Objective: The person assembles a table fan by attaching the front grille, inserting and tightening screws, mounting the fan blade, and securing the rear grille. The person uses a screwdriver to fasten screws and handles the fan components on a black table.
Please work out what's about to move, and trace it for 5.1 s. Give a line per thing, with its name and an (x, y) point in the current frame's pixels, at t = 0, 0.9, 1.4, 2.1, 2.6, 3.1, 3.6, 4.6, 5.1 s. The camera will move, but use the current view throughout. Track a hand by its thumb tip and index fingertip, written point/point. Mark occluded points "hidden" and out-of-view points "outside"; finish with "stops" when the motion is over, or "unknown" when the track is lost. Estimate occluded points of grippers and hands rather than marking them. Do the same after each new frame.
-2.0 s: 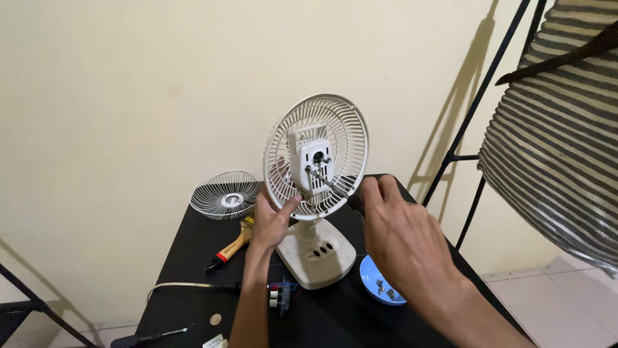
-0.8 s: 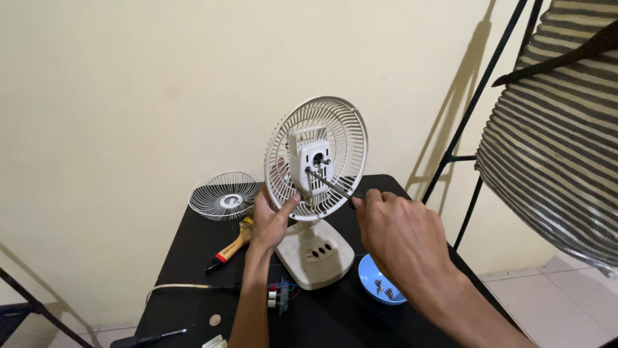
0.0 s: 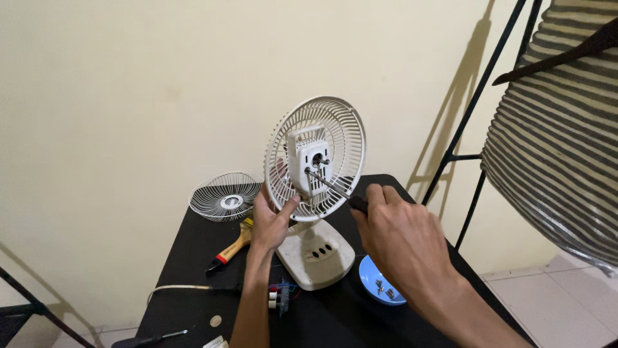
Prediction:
left hand: (298, 198)/(289, 177) (299, 198)/(291, 177) (300, 198)/(290, 175) (301, 198)/(288, 175) (300, 198)/(289, 176) (300, 199)/(290, 176) (303, 201)/(286, 172) (249, 170)/(285, 160) (302, 186)/(293, 167)
right hand: (360, 215)/(378, 211) (359, 211)/(378, 204) (357, 214)/(378, 210) (354, 208)/(378, 202) (355, 222)/(378, 199) (354, 215)/(373, 196) (364, 217)/(370, 196) (366, 209)/(371, 201) (360, 211)/(365, 202)

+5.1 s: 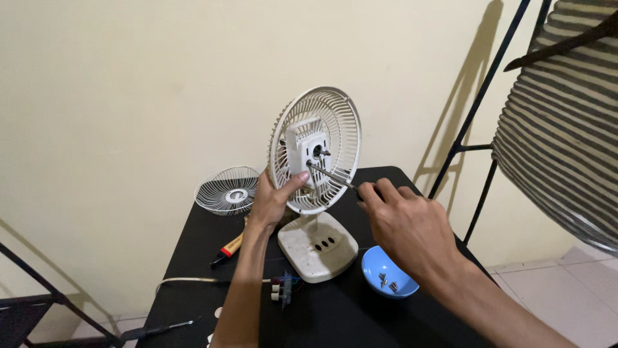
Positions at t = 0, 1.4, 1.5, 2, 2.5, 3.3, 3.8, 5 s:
screwdriver with black and red handle: (356, 189) (370, 190) (390, 190) (391, 184) (391, 185) (390, 185) (388, 178) (385, 174)
right hand: (366, 206)/(371, 195) (374, 205)/(389, 199) (399, 203)/(407, 195) (396, 197)/(406, 189) (396, 197)/(404, 188) (395, 198)/(404, 189) (394, 191)/(407, 195) (394, 188)/(413, 182)

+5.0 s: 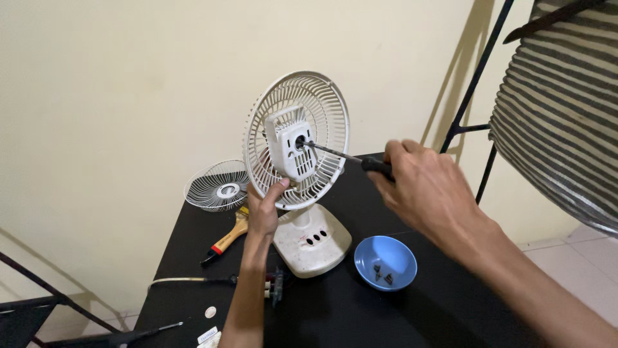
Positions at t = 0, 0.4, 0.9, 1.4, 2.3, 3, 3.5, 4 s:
right hand: (377, 178)/(398, 171) (366, 172)/(386, 152) (375, 175)/(391, 155) (376, 171)/(392, 150) (373, 173)/(386, 151) (377, 173)/(394, 165) (375, 173)/(391, 166) (373, 177)/(384, 161)

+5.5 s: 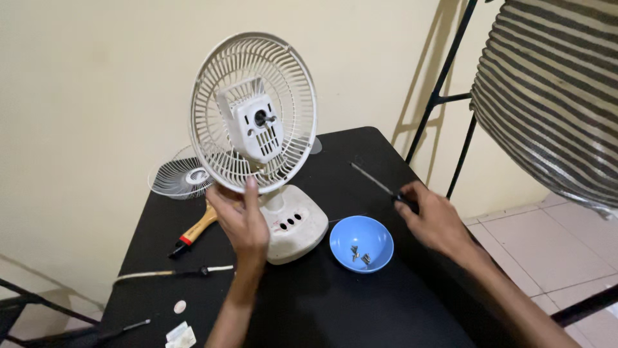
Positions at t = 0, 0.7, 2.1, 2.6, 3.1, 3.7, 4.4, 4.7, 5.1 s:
screwdriver with black and red handle: (397, 196) (398, 217) (391, 229) stops
translucent three-blade fan propeller: (305, 146) (305, 146) (305, 146) (305, 146) (305, 146) (308, 154) (355, 145) (361, 172) (324, 222)
left hand: (253, 183)/(230, 173) (300, 228)/(286, 218) (306, 241)/(281, 218) (304, 241)/(280, 219) (307, 239)/(285, 218) (310, 248)/(287, 224) (309, 238)/(289, 215) (310, 242)/(288, 212) (311, 241)/(283, 207)
right hand: (397, 203)/(406, 191) (400, 235)/(405, 220) (379, 226)/(396, 211) (386, 217)/(391, 207) (325, 171)/(326, 170) (294, 161)/(288, 161) (375, 153)/(370, 151) (404, 156)/(389, 162) (373, 183)/(364, 193)

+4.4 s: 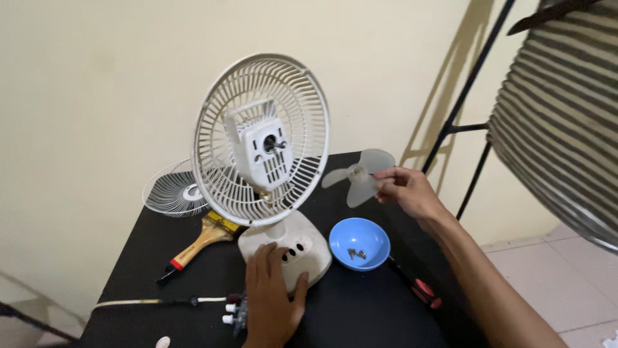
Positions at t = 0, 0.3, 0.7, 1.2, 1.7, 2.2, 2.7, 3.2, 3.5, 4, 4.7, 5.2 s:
white table fan: (269, 179) (269, 179) (269, 179) (269, 179) (269, 179) (269, 179) (255, 189) (243, 193) (243, 193) (251, 195) (256, 193) (263, 183)
translucent three-blade fan propeller: (360, 175) (366, 208) (324, 266) (287, 239) (318, 201) (312, 163) (284, 157) (273, 152) (273, 153) (268, 154) (263, 154) (270, 145)
left hand: (305, 277)/(285, 250) (306, 282)/(284, 248) (307, 290)/(278, 248) (264, 250)/(264, 245) (298, 250)/(308, 208) (215, 213)/(150, 182) (212, 195)/(172, 162) (140, 183)/(175, 149) (127, 99)/(195, 108) (190, 93)/(237, 107) (188, 103)/(238, 113) (181, 87)/(234, 114)
right hand: (381, 184)/(376, 181) (414, 193)/(397, 198) (379, 225)/(369, 236) (320, 259)/(357, 184) (319, 229)/(318, 191) (308, 191)/(313, 152) (279, 179)/(283, 134) (265, 180)/(263, 133) (259, 167)/(262, 134) (249, 153)/(262, 137) (243, 157)/(257, 140) (255, 150)/(273, 117)

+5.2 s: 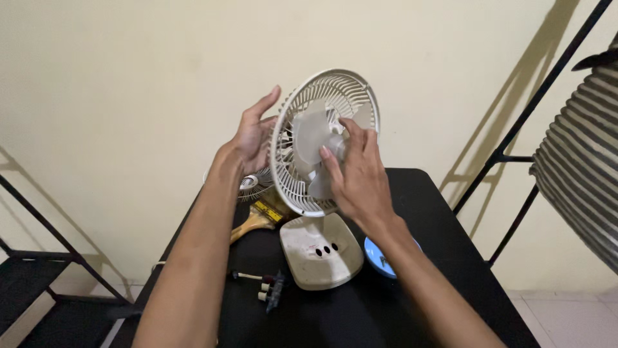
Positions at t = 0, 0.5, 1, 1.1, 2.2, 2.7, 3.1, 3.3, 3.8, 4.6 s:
white table fan: (323, 180) (324, 179) (323, 181) (323, 179) (328, 178) (384, 152) (450, 154) (459, 155) (469, 156) (448, 165)
translucent three-blade fan propeller: (333, 148) (338, 149) (338, 152) (337, 150) (342, 152) (408, 118) (489, 126) (499, 123) (502, 123) (467, 139)
blue bowl of screws: (390, 255) (390, 255) (401, 265) (402, 274) (389, 310) stops
push-button switch assembly with cord: (271, 290) (271, 290) (271, 290) (271, 290) (284, 279) (294, 257) (325, 221) (338, 210) (356, 215) (356, 215)
left hand: (274, 90)/(306, 118) (235, 176)/(261, 174) (333, 229)/(314, 207) (336, 220)/(323, 205) (300, 300)/(283, 252) (303, 265)/(301, 252) (338, 224)/(336, 221) (353, 221)/(351, 211) (390, 248)/(397, 242) (363, 243)/(354, 242)
right hand: (327, 148)/(344, 123) (394, 215)/(408, 200) (424, 257)/(415, 243) (422, 262)/(412, 251) (309, 220)/(308, 212) (349, 182)/(353, 181) (402, 176)/(401, 180) (415, 176)/(415, 175) (430, 176)/(428, 176) (420, 190)/(423, 184)

